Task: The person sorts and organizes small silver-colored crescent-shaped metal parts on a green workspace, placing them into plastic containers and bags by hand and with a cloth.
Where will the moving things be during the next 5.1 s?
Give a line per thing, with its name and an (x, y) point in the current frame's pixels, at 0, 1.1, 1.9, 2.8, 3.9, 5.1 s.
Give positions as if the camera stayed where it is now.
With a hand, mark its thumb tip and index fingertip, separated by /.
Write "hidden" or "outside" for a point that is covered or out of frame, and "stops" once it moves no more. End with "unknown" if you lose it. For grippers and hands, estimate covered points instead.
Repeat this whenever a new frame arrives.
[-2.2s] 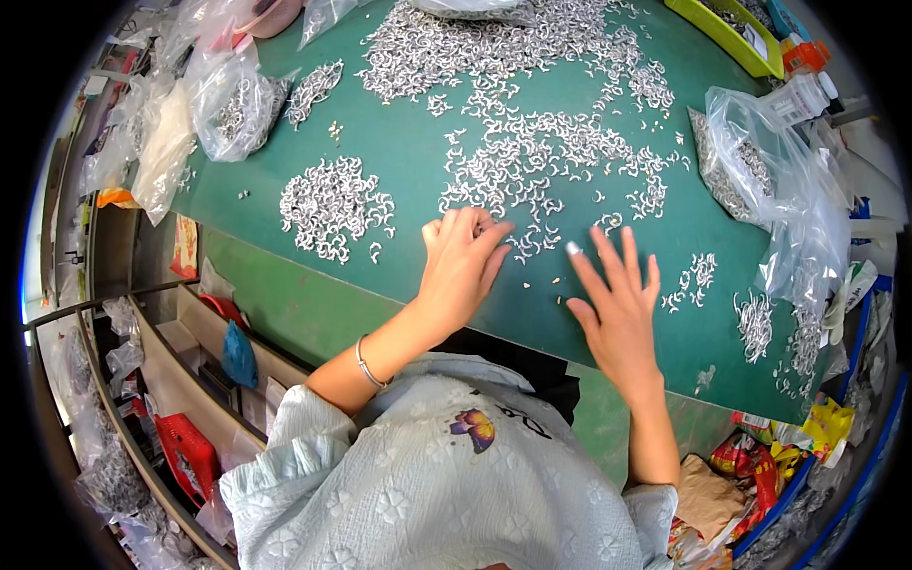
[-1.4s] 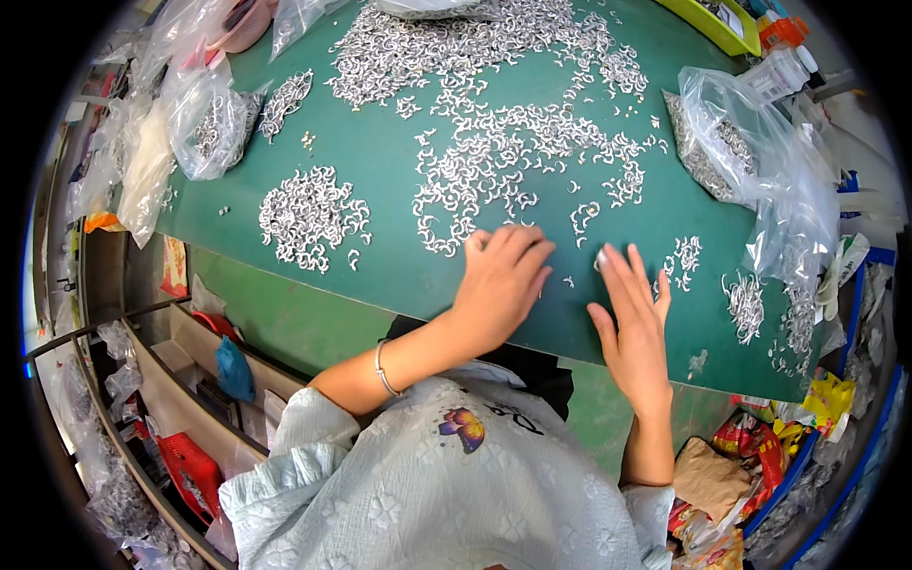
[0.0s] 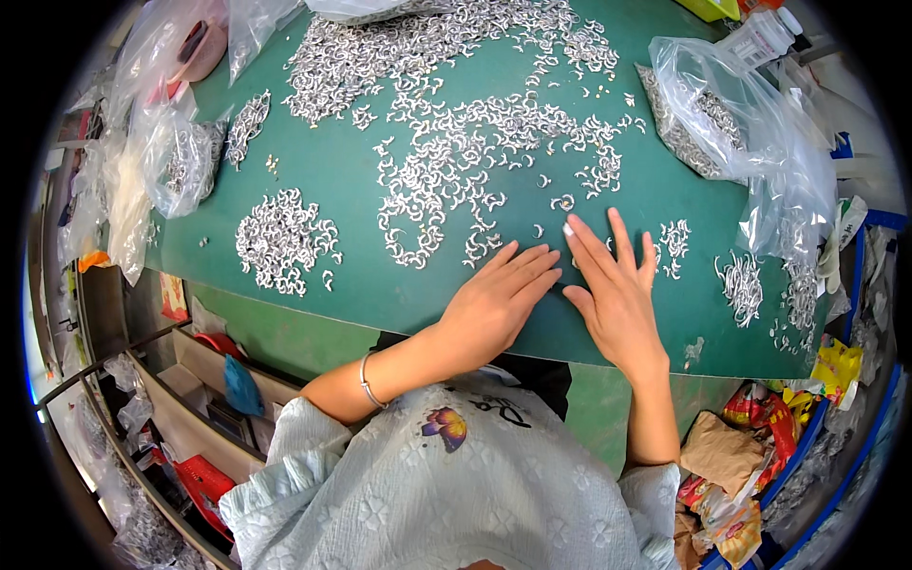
left hand: (531, 301)/(556, 270) (509, 290)/(526, 265) (532, 299)/(551, 264) (516, 299)/(534, 270) (505, 327)/(529, 304) (510, 316)/(533, 293)
right hand: (580, 289)/(576, 232) (531, 370)/(548, 296) (558, 266)/(574, 208) (560, 347)/(575, 285) (564, 325)/(588, 262) (595, 279)/(599, 271)

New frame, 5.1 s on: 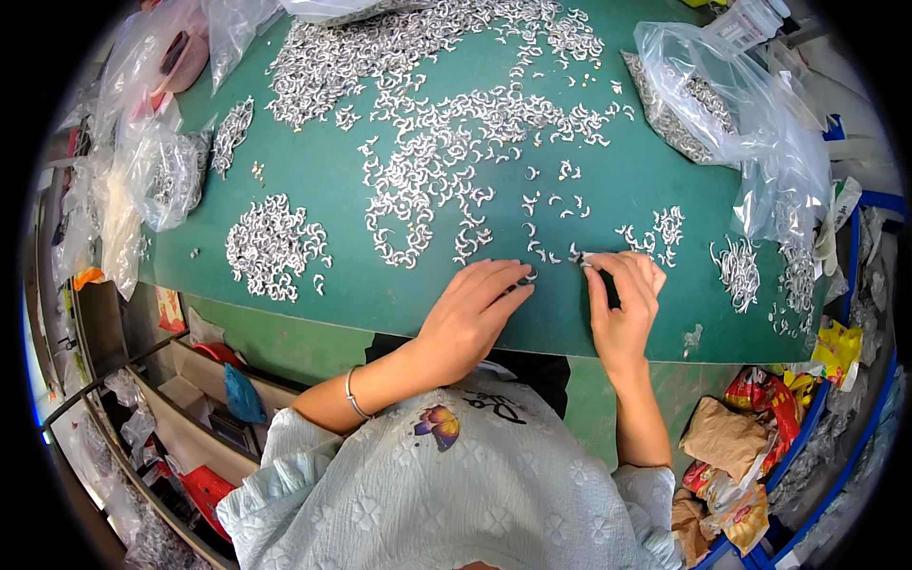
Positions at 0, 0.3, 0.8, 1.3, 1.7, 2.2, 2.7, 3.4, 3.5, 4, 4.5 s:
silver crescent metal part: (574, 252) (574, 252) (574, 252) (574, 251) (574, 280) (573, 286) (562, 315) (635, 264) hidden hidden hidden
left hand: (505, 311)/(527, 286) (504, 298)/(521, 271) (494, 297)/(508, 266) (500, 313)/(521, 288) (500, 312)/(517, 286) (516, 313)/(530, 286) (551, 324)/(555, 310) (542, 282)/(567, 256) (513, 286)/(535, 260) (495, 293)/(506, 263) (504, 284)/(518, 251)
right hand: (590, 269)/(593, 262) (564, 295)/(567, 282) (555, 306)/(560, 288) (577, 267)/(588, 248) (573, 289)/(584, 262) (575, 293)/(589, 275) (568, 317)/(582, 305) (625, 277)/(635, 251) (587, 286)/(594, 249) (557, 310)/(566, 266) (574, 291)/(591, 244)

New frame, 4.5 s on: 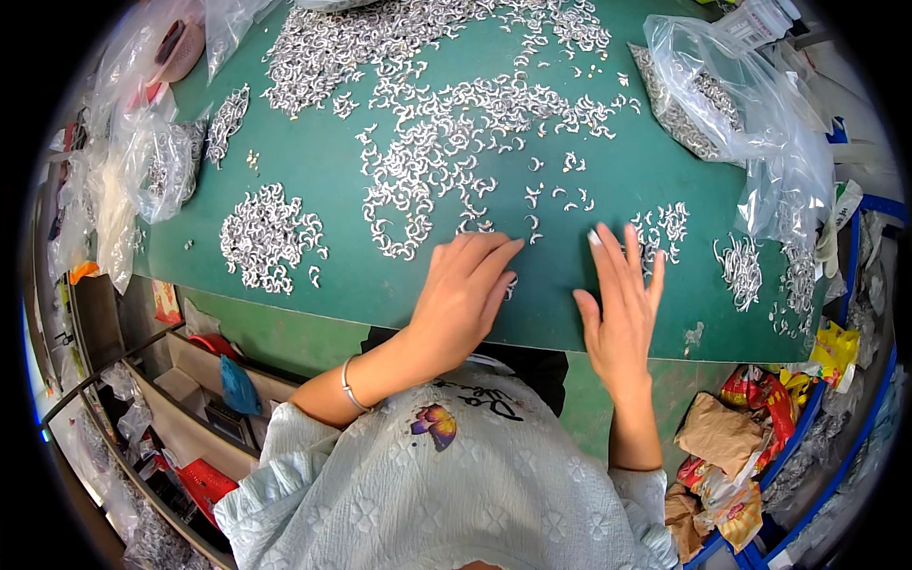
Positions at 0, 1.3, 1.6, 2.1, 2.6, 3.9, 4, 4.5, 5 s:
left hand: (506, 277)/(521, 243) (503, 300)/(516, 277) (501, 287)/(517, 260) (488, 270)/(522, 232) (493, 264)/(511, 235) (518, 265)/(542, 241) (519, 263)/(547, 239) (515, 261)/(537, 253) (525, 251)/(538, 234)
right hand: (577, 286)/(595, 238) (534, 314)/(551, 245) (580, 275)/(611, 216) (555, 282)/(561, 226) (537, 315)/(550, 249) (546, 308)/(555, 262) (559, 298)/(569, 256) (574, 298)/(583, 265) (550, 290)/(560, 262)

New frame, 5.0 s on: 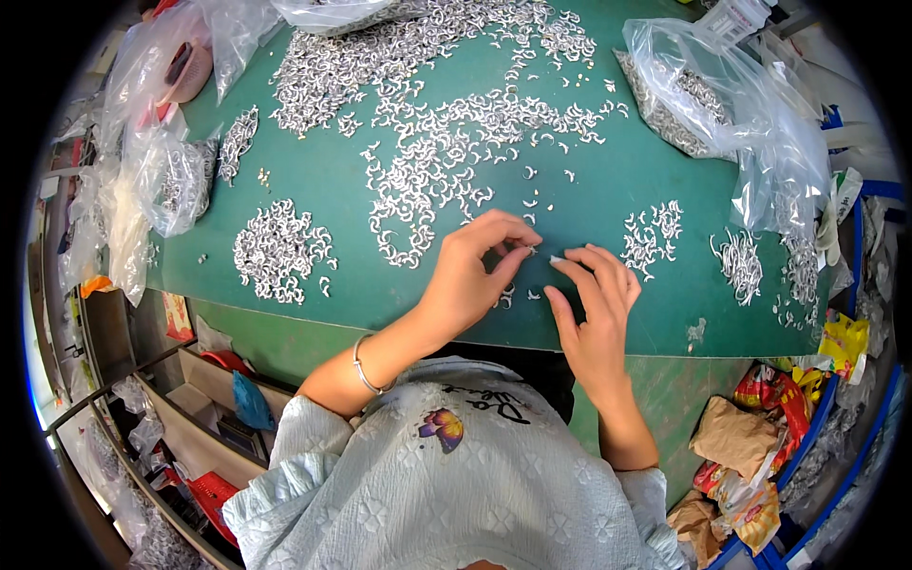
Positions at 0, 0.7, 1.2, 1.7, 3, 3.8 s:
handful of silver crescent parts: (504, 296) (504, 295) (503, 295) hidden hidden (489, 307)
small clump of silver crescent parts: hidden hidden hidden hidden (569, 171) (571, 209)
left hand: (523, 257)/(534, 239) (493, 288)/(512, 274) (500, 310)/(511, 289) (510, 314)/(531, 290) (489, 327)/(507, 308) (485, 329)/(504, 309)
right hand: (549, 293)/(556, 265) (529, 351)/(537, 290) (524, 283)/(534, 221) (549, 311)/(565, 248) (536, 238)/(547, 175) (551, 315)/(569, 253)

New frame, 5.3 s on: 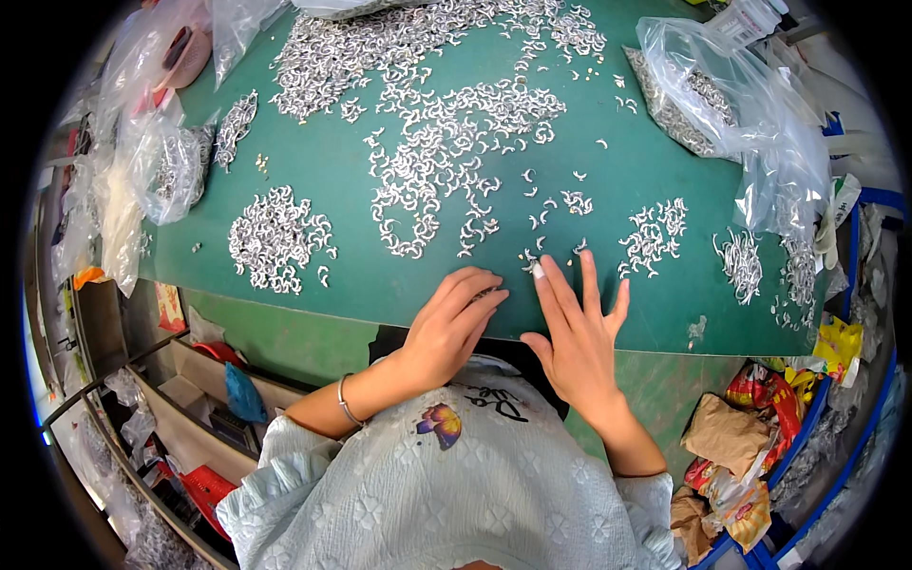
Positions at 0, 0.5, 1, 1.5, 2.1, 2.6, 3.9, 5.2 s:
small clump of silver crescent parts: (577, 202) (577, 202) (577, 202) (577, 202) (577, 202) (577, 202) (645, 214) hidden
left hand: (489, 313)/(502, 290) (491, 315)/(505, 289) (492, 321)/(505, 302) (491, 313)/(502, 298) (489, 313)/(501, 296) (487, 311)/(499, 296) (489, 312)/(502, 295) (506, 321)/(517, 305)
right hand: (527, 337)/(543, 277) (509, 367)/(524, 303) (548, 318)/(573, 256) (526, 318)/(547, 250) (549, 312)/(576, 246) (583, 312)/(613, 248) (592, 259)/(622, 205) (548, 287)/(562, 218)

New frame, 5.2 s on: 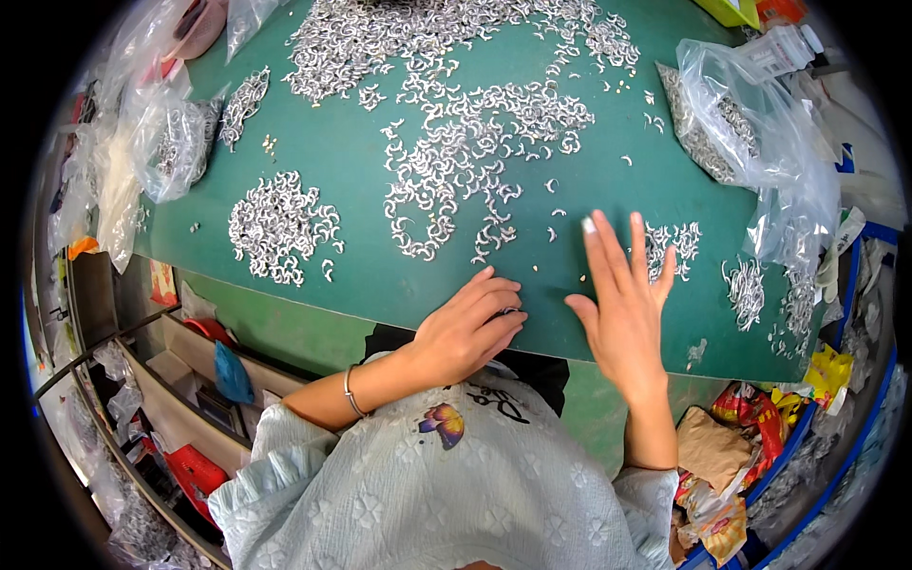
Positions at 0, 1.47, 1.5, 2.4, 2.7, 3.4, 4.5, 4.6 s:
handful of silver crescent parts: (504, 312) hidden hidden (496, 297) (495, 297) (487, 297) (484, 308) (483, 306)
left hand: (512, 329)/(526, 315) (502, 318)/(518, 308) (502, 318)/(518, 308) (503, 313)/(518, 304) (503, 314)/(518, 303) (477, 357)/(497, 358) (471, 292)/(515, 308) (469, 290)/(512, 308)
right hand: (559, 299)/(581, 231) (599, 314)/(629, 257) (597, 315)/(627, 258) (641, 280)/(669, 240) (641, 268)/(668, 228) (507, 348)/(513, 292) (496, 368)/(495, 341) (490, 366)/(488, 338)

